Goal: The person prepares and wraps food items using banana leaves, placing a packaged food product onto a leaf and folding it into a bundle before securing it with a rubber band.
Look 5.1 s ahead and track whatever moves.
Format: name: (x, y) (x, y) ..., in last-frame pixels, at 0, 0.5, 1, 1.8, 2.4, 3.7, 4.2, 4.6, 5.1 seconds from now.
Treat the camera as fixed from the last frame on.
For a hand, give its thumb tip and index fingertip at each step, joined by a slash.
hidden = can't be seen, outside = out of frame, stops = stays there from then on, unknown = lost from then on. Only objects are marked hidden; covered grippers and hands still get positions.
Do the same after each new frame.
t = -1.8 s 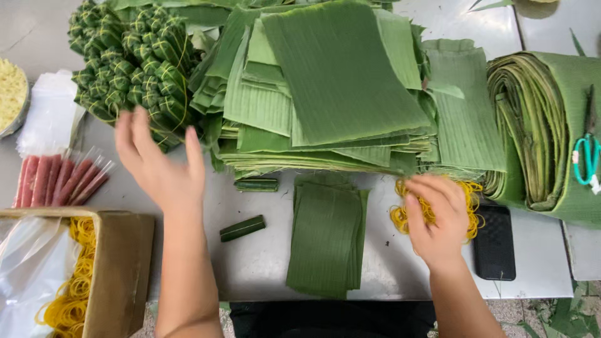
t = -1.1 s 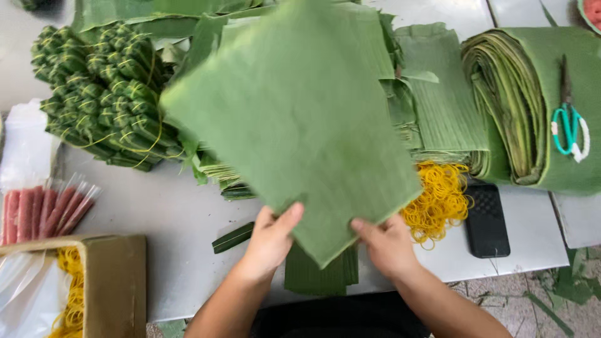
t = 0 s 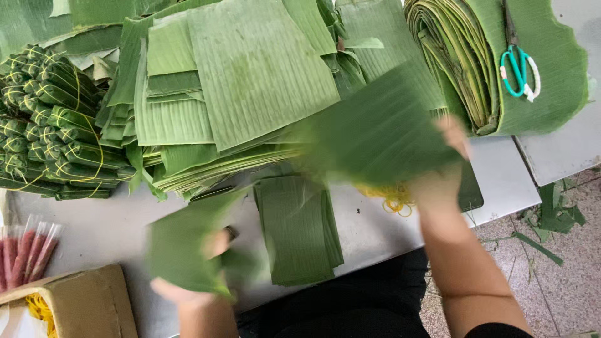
broad banana leaf sheet: (380, 131) (391, 71) (388, 88) (388, 88) (388, 88) hidden hidden hidden hidden
pale ribbed banana leaf sheet: (261, 70) (261, 70) (261, 70) (219, 154) (254, 167) (353, 64) (400, 81) stops
wide torn banana leaf strip: (193, 242) (132, 214) (156, 201) (143, 155) (182, 171) (262, 229) (236, 212) (210, 219) (182, 217)
left hand: (171, 259)/(181, 254) (170, 232)/(176, 198) (199, 227)/(211, 200) (206, 206)/(214, 183) (236, 201)/(235, 187) (274, 236)/(292, 200) (248, 219)/(262, 182) (233, 214)/(241, 177) (220, 227)/(221, 188)
right hand: (418, 130)/(427, 124) (403, 82)/(415, 53) (278, 142)/(274, 107) (312, 217)/(294, 210) (321, 192)/(313, 189) (400, 130)/(419, 112) (333, 200)/(333, 191) (278, 211)/(273, 193) (284, 128)/(297, 120)

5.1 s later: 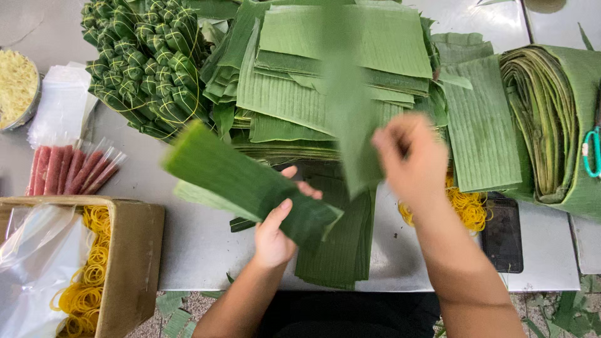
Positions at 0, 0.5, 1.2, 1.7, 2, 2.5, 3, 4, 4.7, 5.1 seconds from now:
wide torn banana leaf strip: (246, 186) (348, 206) (341, 272) (354, 214) (333, 204) stops
narrow banana leaf strip: (346, 99) (379, 79) stops
bunch of plastic-wrapped pink meat sticks: (70, 170) (70, 170) (70, 170) (70, 170) (70, 170) (70, 170) (70, 170) (147, 176) (176, 175) (195, 187)
left hand: (288, 204)/(292, 170) (335, 260)/(354, 247) (350, 267)/(344, 259) (326, 280)/(330, 252) (218, 180)/(205, 171) (160, 186)/(140, 178) (288, 236)/(290, 215) (137, 220)/(118, 213) (176, 186)/(137, 178) (182, 192)/(171, 184)
right hand: (375, 132)/(390, 128) (345, 215)/(343, 193) (355, 242)/(371, 241) (369, 252)/(358, 238) (343, 256)/(330, 237) (340, 258)/(329, 239) (332, 242)/(325, 233) (99, 198)/(108, 173) (171, 176)/(193, 168) (268, 225)/(261, 214)

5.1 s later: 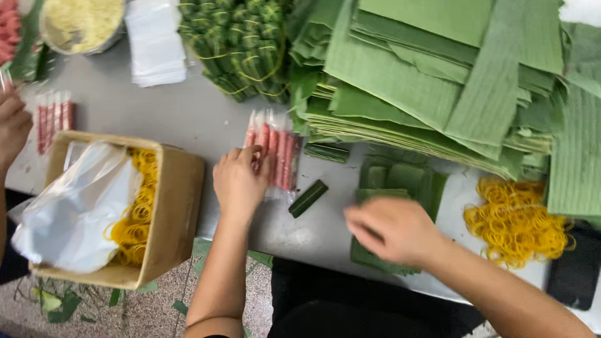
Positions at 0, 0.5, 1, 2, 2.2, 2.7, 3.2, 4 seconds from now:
wide torn banana leaf strip: (390, 192) (390, 192) (390, 192) (390, 192) (390, 192) (390, 192) (390, 192) (453, 230)
plastic-wrapped pink meat stick: hidden hidden (400, 234) (421, 237) (409, 246) (423, 256) (432, 262) hidden
small leaf-wrapped roll: (326, 152) (326, 152) (326, 152) (342, 178) (335, 193) stops
left hand: (269, 160)/(259, 147) (255, 156)/(244, 152) (411, 257)/(411, 242) (374, 207)/(357, 178) (411, 248)/(413, 240) (402, 250)/(390, 253) (418, 277)/(427, 262) (407, 279)/(421, 267)
right hand: (352, 230)/(347, 215) (374, 263)/(377, 231) (410, 269)/(410, 239) (427, 264)/(428, 255) (417, 268)/(426, 259) (450, 264)/(455, 273) (447, 288)/(447, 269) (451, 256)/(445, 230)

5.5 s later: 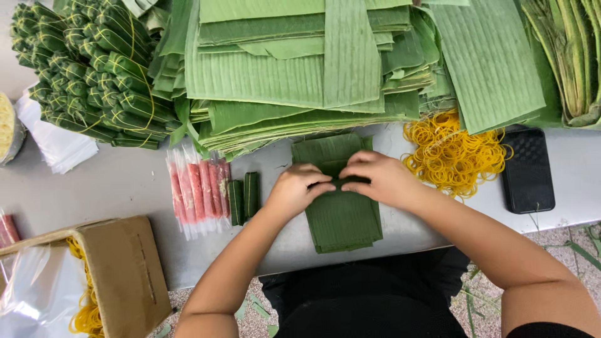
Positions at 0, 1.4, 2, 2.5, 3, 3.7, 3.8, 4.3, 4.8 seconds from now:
small leaf-wrapped roll: (338, 181) (332, 197) (338, 212) (343, 229) (348, 226) (375, 227) (374, 225) (354, 212) (348, 219)
left hand: (333, 188)/(328, 179) (342, 203)/(336, 180) (346, 250)/(340, 176) (336, 235)/(361, 193) (345, 229)/(357, 195) (365, 261)/(364, 190) (373, 252)/(367, 189) (363, 245)/(347, 176) (355, 264)/(350, 181)
right hand: (347, 191)/(343, 176) (348, 235)/(334, 197) (347, 251)/(336, 203) (342, 241)/(336, 227) (345, 240)/(340, 217) (371, 195)/(362, 197) (379, 193)/(360, 192) (446, 170)/(449, 167) (383, 167)/(370, 176)

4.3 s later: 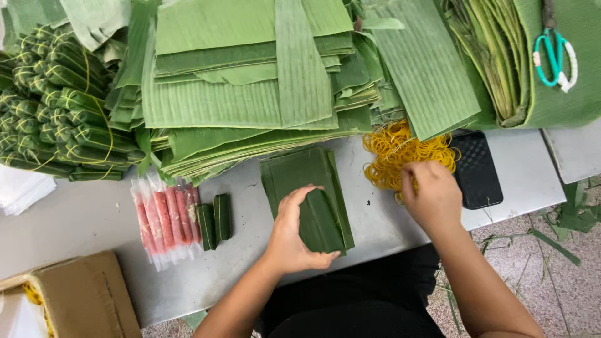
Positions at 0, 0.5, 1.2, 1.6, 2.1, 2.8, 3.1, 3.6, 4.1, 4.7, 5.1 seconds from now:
narrow banana leaf strip: (301, 62) (301, 62) (301, 62) (301, 62) (301, 62) (301, 62) (271, 176) (198, 181) (258, 221) (307, 250) hidden
glossy banana leaf sheet: (249, 25) (249, 25) (249, 25) (249, 25) (249, 25) (249, 25) (249, 25) (232, 13) (239, 116) (265, 143) (256, 156)
small leaf-wrapped roll: (321, 222) (310, 231) (224, 192) (286, 245) (287, 251) (228, 223) hidden hidden hidden hidden hidden
yellow rubber band: hidden (332, 193) (279, 214) (317, 224) (294, 247) (236, 217) hidden hidden hidden hidden hidden
left hand: (333, 252)/(312, 188) (325, 271)/(314, 192) (251, 207)/(244, 166) (319, 251)/(267, 215) (308, 283)/(298, 208) (251, 252)/(245, 223) (246, 259)/(242, 200) (232, 207)/(235, 184) (203, 213)/(228, 171) (243, 202)/(239, 184) (219, 207)/(221, 194)
right hand: (401, 174)/(404, 171) (344, 177)/(333, 186) (329, 261)/(322, 252) (314, 231)/(294, 195) (313, 240)/(293, 221) (294, 125)/(297, 89) (298, 202)/(305, 197) (258, 47)/(262, 21) (321, 93)/(319, 90) (317, 159)/(319, 181) (310, 205)/(317, 229)

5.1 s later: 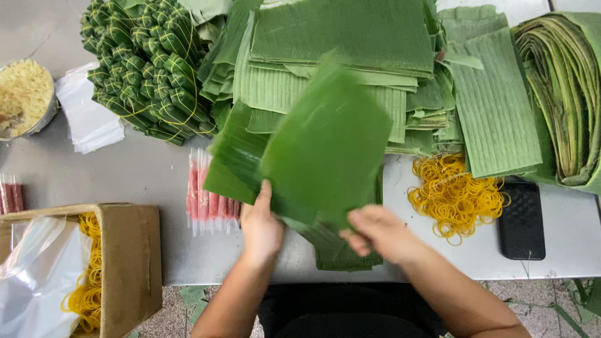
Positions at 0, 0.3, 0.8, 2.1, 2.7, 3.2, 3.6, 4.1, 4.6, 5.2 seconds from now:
glossy banana leaf sheet: (315, 155) (294, 190) (336, 196) (344, 247) (343, 203) (339, 196) stops
plastic-wrapped pink meat stick: hidden hidden hidden hidden hidden hidden (321, 219) (334, 214) (341, 225) (339, 225)
left hand: (268, 194)/(271, 182) (304, 215)/(305, 203) (315, 204)/(324, 194) (350, 223)/(354, 226) (232, 192)/(232, 180) (223, 180)/(211, 173) (313, 225)/(320, 203) (332, 219)/(336, 211) (320, 223)/(317, 226) (334, 243)/(332, 223)
right hand: (355, 212)/(356, 236) (335, 233)/(340, 240) (354, 221)/(342, 200) (350, 233)/(355, 209) (370, 230)/(360, 213) (336, 246)/(326, 223) (352, 224)/(339, 208) (358, 223)/(347, 212) (363, 224)/(368, 239) (349, 239)/(349, 224)

